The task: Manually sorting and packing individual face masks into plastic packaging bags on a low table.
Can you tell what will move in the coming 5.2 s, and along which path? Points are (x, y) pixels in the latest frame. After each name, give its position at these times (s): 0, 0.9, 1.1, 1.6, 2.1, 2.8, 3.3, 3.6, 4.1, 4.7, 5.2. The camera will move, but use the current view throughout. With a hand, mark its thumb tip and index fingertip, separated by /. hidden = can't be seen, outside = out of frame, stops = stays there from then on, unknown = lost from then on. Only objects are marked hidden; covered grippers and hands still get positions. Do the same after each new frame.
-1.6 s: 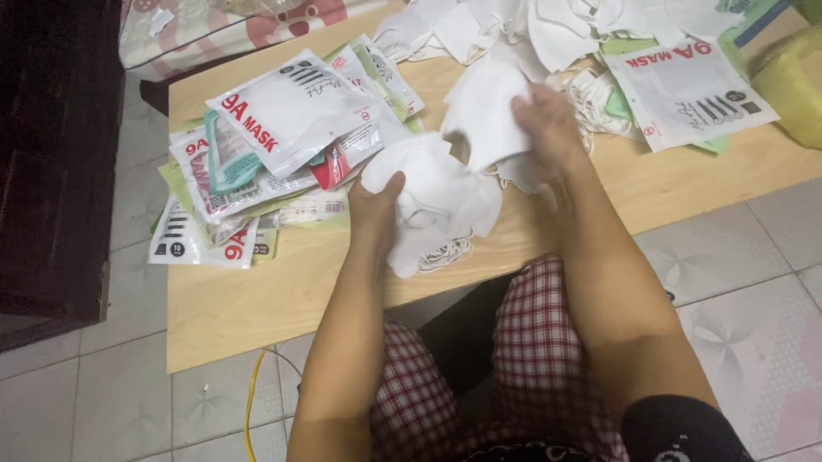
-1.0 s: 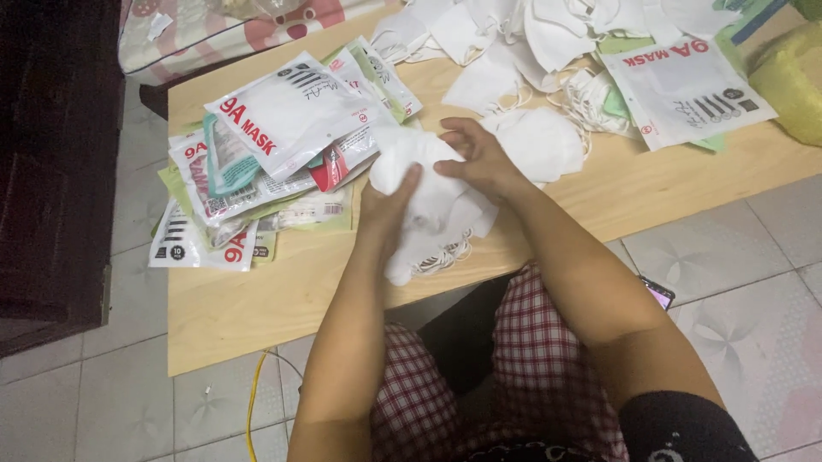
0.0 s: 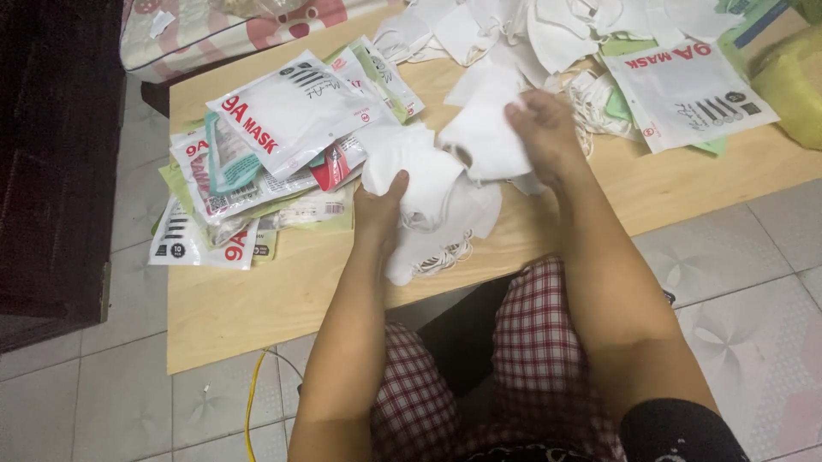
stack of white face masks: (408, 173) (420, 191) (417, 180) (415, 182) (421, 194) (420, 186) (421, 191) (421, 185) stops
white face mask: (488, 131) (421, 168) hidden hidden hidden hidden hidden hidden hidden hidden hidden
white face mask: hidden (551, 141) (551, 141) (525, 140) (434, 176) hidden hidden hidden hidden hidden hidden
white face mask: hidden hidden hidden hidden (544, 143) (534, 135) (433, 169) hidden hidden hidden hidden
white face mask: hidden hidden hidden hidden hidden hidden (549, 142) (549, 142) (518, 146) (484, 109) (424, 164)
left hand: (409, 166)/(387, 166) (426, 170)/(402, 172) (411, 165)/(389, 169) (411, 168)/(391, 170) (395, 153)/(392, 168) (415, 174)/(393, 172) (396, 151)/(391, 166) (413, 170)/(393, 171) (412, 172)/(392, 170) (412, 166)/(395, 167) (410, 164)/(390, 164)
right hand: (515, 105)/(514, 100) (430, 168)/(431, 161) (483, 132)/(489, 118) (541, 131)/(548, 119) (443, 170)/(451, 162) (547, 141)/(572, 114) (455, 167)/(459, 155) (488, 146)/(495, 131) (543, 145)/(551, 127) (529, 103)/(527, 98) (476, 144)/(478, 128)

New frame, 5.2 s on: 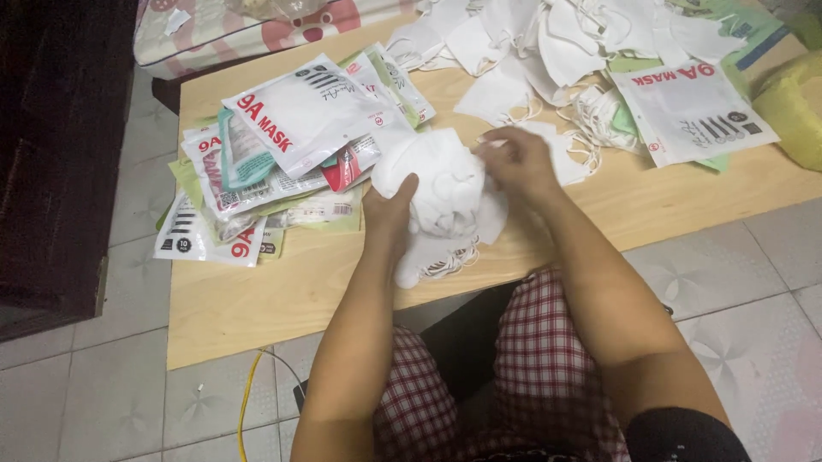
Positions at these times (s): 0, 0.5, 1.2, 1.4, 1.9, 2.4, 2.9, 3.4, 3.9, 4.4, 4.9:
stack of white face masks: (428, 186) (433, 182) (431, 165) (401, 139) (396, 157) (396, 169) (394, 185) (397, 181) (409, 169) (410, 174) (431, 171)
white face mask: (555, 151) (528, 154) (446, 147) hidden hidden hidden hidden hidden hidden hidden hidden
left hand: (417, 170)/(396, 169) (424, 173)/(404, 166) (437, 164)/(400, 164) (410, 156)/(355, 168) (378, 166)/(368, 144) (368, 176)/(362, 157) (392, 184)/(385, 173) (372, 166)/(381, 164) (373, 178)/(380, 170) (385, 177)/(380, 167) (379, 167)/(377, 165)
right hand: (483, 153)/(485, 137) (540, 168)/(551, 147) (447, 160)/(478, 134) (432, 158)/(462, 124) (432, 181)/(437, 181) (441, 149)/(442, 145) (413, 188)/(415, 152) (415, 201)/(413, 163) (435, 169)/(436, 137) (433, 169)/(442, 144) (473, 154)/(494, 134)

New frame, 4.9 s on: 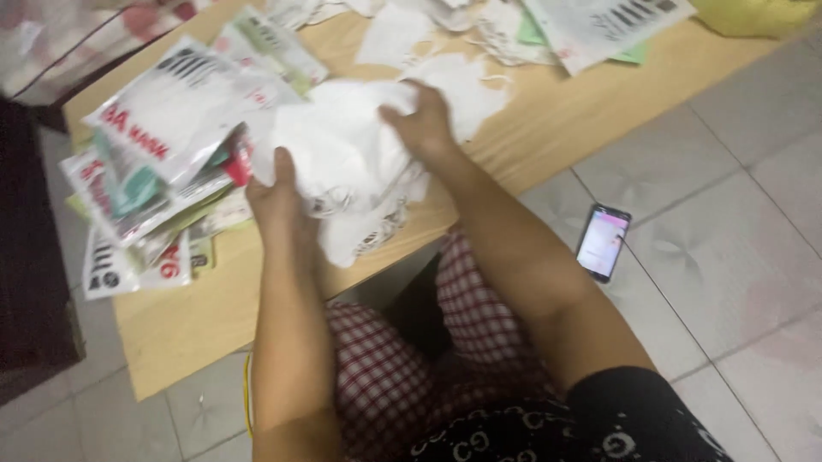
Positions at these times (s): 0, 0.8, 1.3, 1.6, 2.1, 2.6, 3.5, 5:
stack of white face masks: (344, 144) (348, 140) (355, 140) (348, 140) (350, 174) (353, 178) (297, 166) (339, 200)
left hand: (280, 157)/(281, 153) (299, 154)/(313, 149) (331, 169)/(318, 157) (304, 160)/(300, 155) (333, 183)/(320, 169) (338, 182)/(331, 173) (281, 161)/(267, 162) (310, 176)/(294, 174)
right hand: (386, 113)/(405, 83) (366, 113)/(373, 87) (374, 86)/(401, 72) (364, 111)/(381, 94) (357, 93)/(361, 82) (379, 92)/(372, 97) (355, 126)/(348, 117) (374, 192)/(340, 169)

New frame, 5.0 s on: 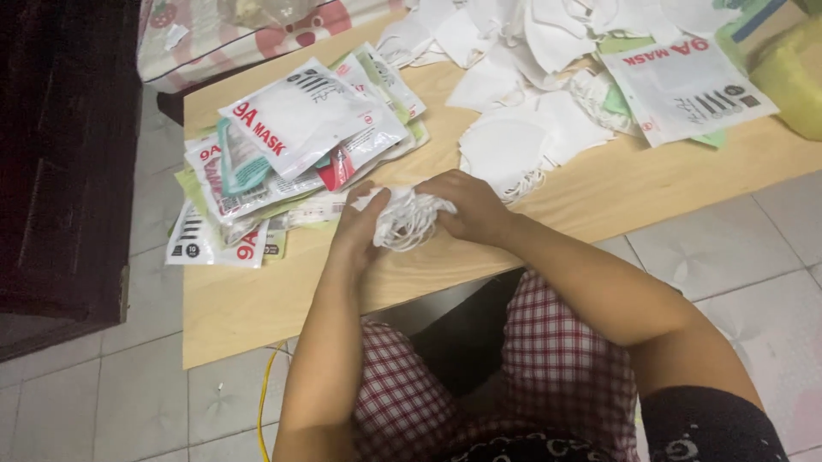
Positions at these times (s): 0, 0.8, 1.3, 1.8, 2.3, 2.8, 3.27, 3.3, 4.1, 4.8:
stack of white face masks: (408, 214) (415, 207) (410, 217) (407, 215) (408, 216) (412, 220) (415, 234) (415, 232) (408, 219) (399, 216)
left hand: (390, 187)/(372, 184) (372, 195)/(396, 186) (420, 241)/(375, 185) (420, 239)/(365, 176) (424, 242)/(370, 174) (432, 243)/(389, 182) (431, 252)/(394, 178) (426, 249)/(392, 179) (377, 202)/(392, 203) (362, 194)/(391, 195)
right hand: (442, 214)/(417, 187) (432, 207)/(431, 192) (408, 250)/(417, 189) (415, 248)/(412, 182) (418, 249)/(417, 174) (419, 250)/(411, 175) (416, 252)/(404, 192) (416, 253)/(405, 190) (443, 193)/(432, 173) (429, 213)/(419, 170)

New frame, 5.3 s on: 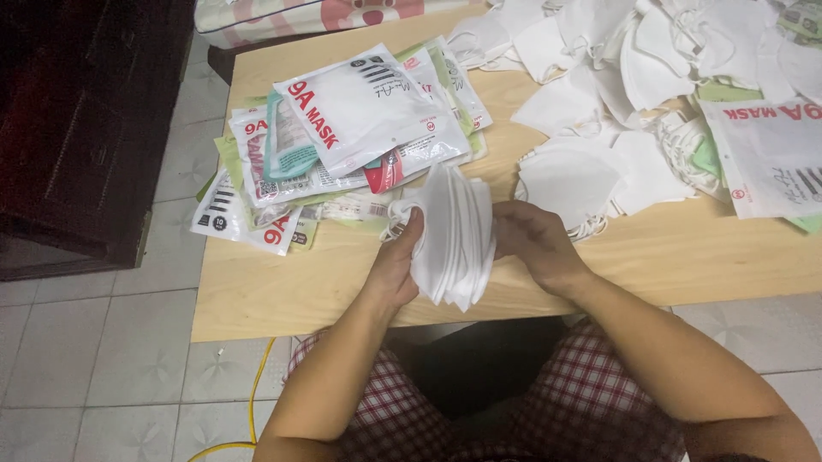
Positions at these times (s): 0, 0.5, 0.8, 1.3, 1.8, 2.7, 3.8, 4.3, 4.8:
left hand: (415, 210)/(442, 212) (418, 211)/(444, 215) (419, 211)/(444, 214) (417, 214)/(440, 215) (421, 211)/(444, 211) (422, 213)/(445, 218) (426, 216)/(443, 218) (429, 215)/(444, 216) (433, 205)/(428, 209)
right hand: (498, 231)/(484, 214) (498, 233)/(483, 213) (485, 233)/(482, 185) (497, 236)/(486, 208) (489, 252)/(479, 219) (498, 238)/(484, 211) (492, 237)/(487, 191) (495, 237)/(482, 212) (488, 221)/(497, 176)

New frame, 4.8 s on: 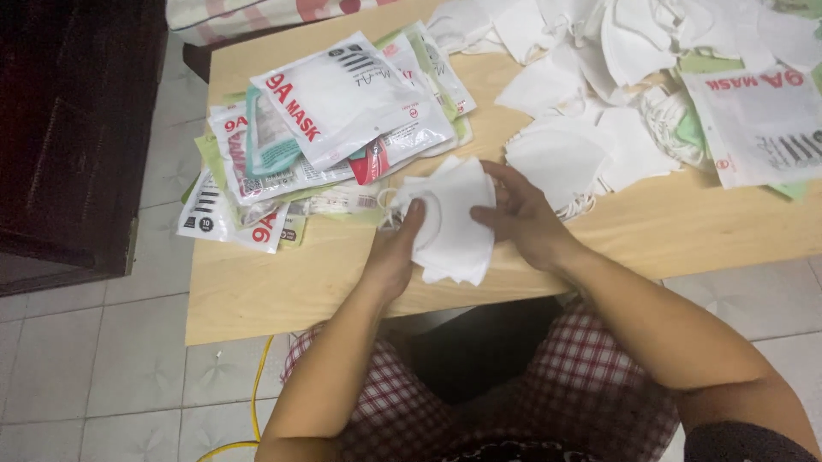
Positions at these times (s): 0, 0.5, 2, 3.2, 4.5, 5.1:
stack of white face masks: (450, 221) (461, 203) (476, 227) (490, 237) (489, 213) (447, 204)
left hand: (420, 199)/(417, 204) (460, 257)/(392, 168) (425, 229)/(421, 201) (468, 233)/(468, 213) (422, 221)/(419, 194) (461, 240)/(420, 177)
right hand: (476, 213)/(484, 167) (504, 187)/(505, 158) (492, 217)/(497, 180) (474, 212)/(486, 181) (509, 211)/(513, 156) (469, 216)/(472, 181)

